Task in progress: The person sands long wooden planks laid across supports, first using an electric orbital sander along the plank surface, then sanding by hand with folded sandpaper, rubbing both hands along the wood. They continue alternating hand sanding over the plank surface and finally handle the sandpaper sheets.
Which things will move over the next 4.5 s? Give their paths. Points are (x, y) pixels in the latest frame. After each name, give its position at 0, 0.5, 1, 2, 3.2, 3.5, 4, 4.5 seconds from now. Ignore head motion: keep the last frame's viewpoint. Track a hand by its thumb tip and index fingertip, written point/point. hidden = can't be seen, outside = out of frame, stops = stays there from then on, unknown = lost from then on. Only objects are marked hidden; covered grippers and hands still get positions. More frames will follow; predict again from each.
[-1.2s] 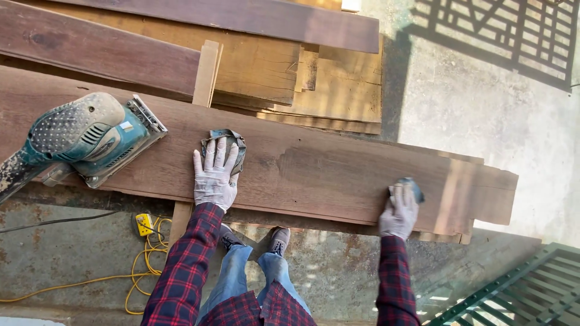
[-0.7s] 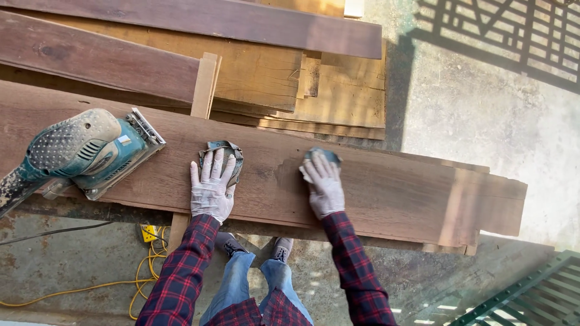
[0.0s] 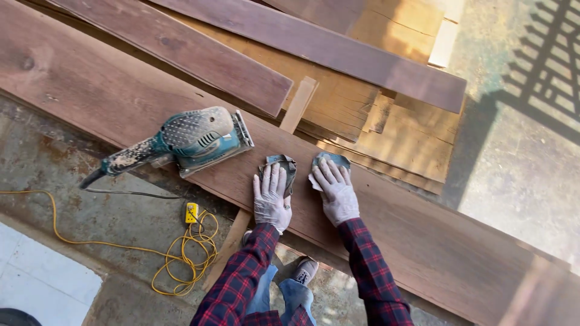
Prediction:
dark folded sandpaper with tan backing: (279, 173) (263, 175) (208, 182) (319, 192) (338, 192) (400, 275) (349, 281) (169, 325)
blue-gray folded sandpaper: (330, 169) (285, 163) (275, 172) (474, 279) (480, 285) (479, 282) (412, 224) (162, 322)
left hand: (290, 197)/(283, 169) (273, 193)/(261, 169) (211, 198)/(208, 177) (333, 220)/(330, 189) (353, 217)/(353, 188) (398, 298)/(404, 276) (342, 283)/(346, 297) outside/(182, 317)
right hand: (319, 191)/(313, 169) (280, 190)/(267, 170) (273, 197)/(262, 174) (454, 273)/(467, 264) (459, 277)/(475, 269) (456, 274)/(472, 267) (393, 228)/(397, 214) outside

